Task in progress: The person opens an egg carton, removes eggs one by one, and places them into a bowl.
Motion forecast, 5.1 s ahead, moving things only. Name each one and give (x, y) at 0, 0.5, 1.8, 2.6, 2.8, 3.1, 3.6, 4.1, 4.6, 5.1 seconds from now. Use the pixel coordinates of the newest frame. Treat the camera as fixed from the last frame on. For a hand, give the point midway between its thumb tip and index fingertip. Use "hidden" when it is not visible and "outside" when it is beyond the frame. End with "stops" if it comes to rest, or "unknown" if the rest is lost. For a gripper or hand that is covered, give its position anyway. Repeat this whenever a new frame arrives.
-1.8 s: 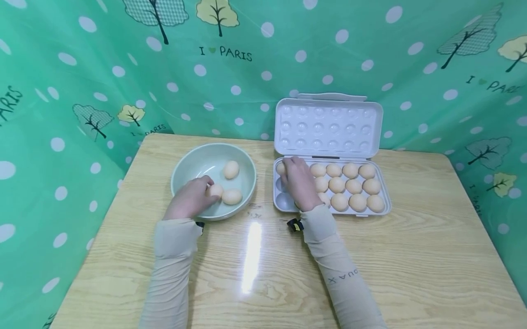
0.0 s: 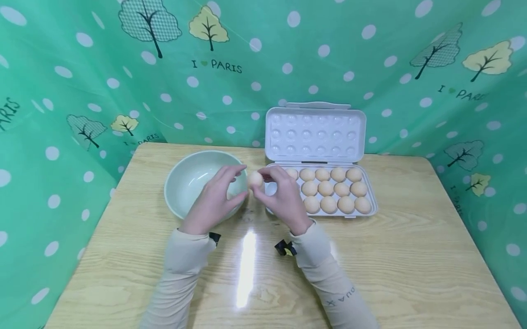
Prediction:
light brown egg: (255, 180) (250, 185) (199, 178) (198, 183) (199, 186) (201, 187) (203, 187) (204, 178) stops
light brown egg: hidden hidden hidden (292, 202) (293, 202) (292, 202) (293, 202) (291, 201) (289, 199) (279, 193)
left hand: (243, 181) (248, 186) (197, 177) (195, 182) (196, 184) (197, 186) (198, 184) (211, 174) (224, 174) (240, 181)
right hand: (252, 181) (245, 184) (279, 195) (286, 203) (286, 203) (286, 203) (287, 202) (285, 201) (282, 200) (274, 192)

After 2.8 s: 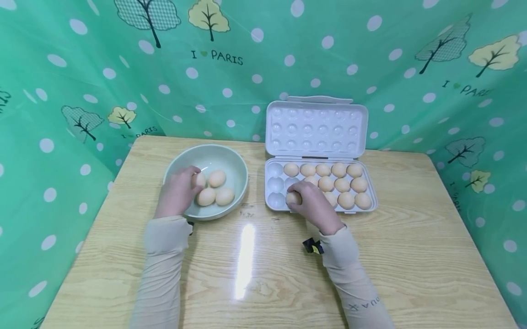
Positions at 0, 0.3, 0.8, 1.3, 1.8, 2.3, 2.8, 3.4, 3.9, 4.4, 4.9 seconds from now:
light brown egg: (198, 181) (201, 182) (202, 182) (211, 169) stops
light brown egg: (293, 198) (293, 198) (293, 198) (292, 197) (290, 195) (279, 189) (272, 188) (266, 187) (259, 180) (238, 172) (226, 171)
left hand: (195, 179) (196, 180) (197, 178) (211, 169) (224, 169) (240, 176) (259, 188) (262, 189) (256, 183) (236, 174) (223, 172)
right hand: (287, 199) (287, 199) (287, 198) (285, 197) (283, 196) (274, 188) (266, 187) (260, 185) (258, 178) (274, 160) (284, 161)

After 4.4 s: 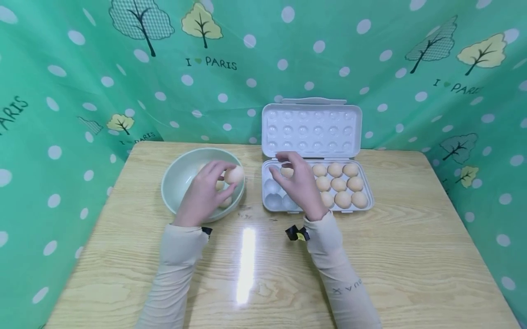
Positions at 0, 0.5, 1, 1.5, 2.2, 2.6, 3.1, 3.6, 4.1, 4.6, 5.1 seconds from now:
light brown egg: (234, 175) (223, 177) (205, 181) (202, 189) (202, 191) stops
light brown egg: (287, 171) (287, 171) (287, 171) (288, 172) (287, 175) (287, 174) (290, 172) (288, 170) (275, 177) (267, 181) (257, 185)
left hand: (232, 177) (219, 176) (200, 178) (194, 185) (194, 186) (195, 187) (198, 184) (209, 174) (224, 177) (242, 183) (252, 188)
right hand: (269, 162) (280, 162) (281, 168) (282, 174) (283, 174) (283, 172) (286, 169) (284, 169) (271, 176) (263, 180) (253, 185)

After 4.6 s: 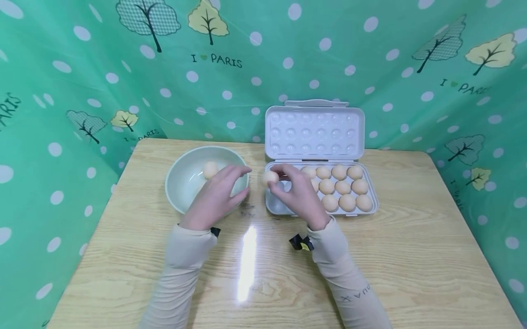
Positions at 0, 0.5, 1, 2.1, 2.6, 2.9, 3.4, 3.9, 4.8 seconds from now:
light brown egg: (271, 178) (261, 183) (258, 185) (233, 174) (216, 171) (208, 174) (198, 178) (204, 183) (204, 183)
left hand: (246, 181) (255, 185) (255, 186) (228, 176) (212, 173) (203, 174) (193, 177) (193, 183) (196, 179)
right hand: (267, 178) (257, 182) (255, 183) (273, 178) (287, 176) (297, 178) (304, 181) (305, 183) (303, 185)

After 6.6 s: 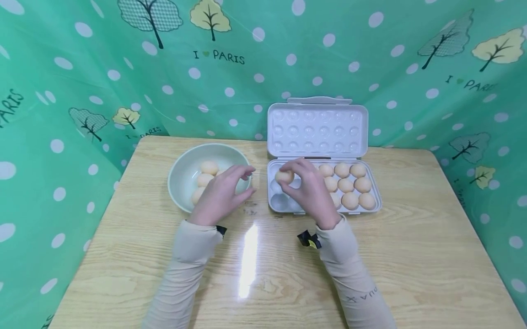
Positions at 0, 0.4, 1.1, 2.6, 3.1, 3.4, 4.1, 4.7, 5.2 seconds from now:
light brown egg: (284, 176) (277, 180) (269, 182) (241, 175) (234, 176) (229, 179) (228, 182) (226, 184) (224, 186)
left hand: (251, 180) (258, 179) (266, 183) (236, 177) (229, 177) (226, 179) (223, 182) stops
right hand: (277, 177) (270, 180) (262, 184) (284, 186) (294, 189) (300, 194) (311, 199) (311, 199) (311, 191)

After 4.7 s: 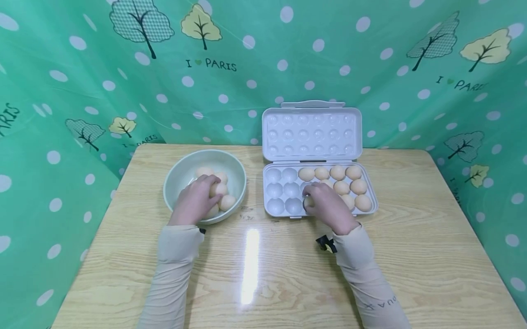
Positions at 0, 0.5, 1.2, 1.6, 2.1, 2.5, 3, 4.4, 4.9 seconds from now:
light brown egg: (308, 203) (309, 197) (306, 190) (295, 190) (278, 194) (274, 195) (272, 196) (248, 182) (235, 179)
left hand: (216, 189) (216, 189) (221, 185) (235, 181) (252, 187) (264, 197) (269, 198) (244, 182) (231, 181)
right hand: (306, 202) (305, 194) (301, 188) (290, 188) (274, 194) (269, 194) (269, 193) (281, 187) (306, 183)

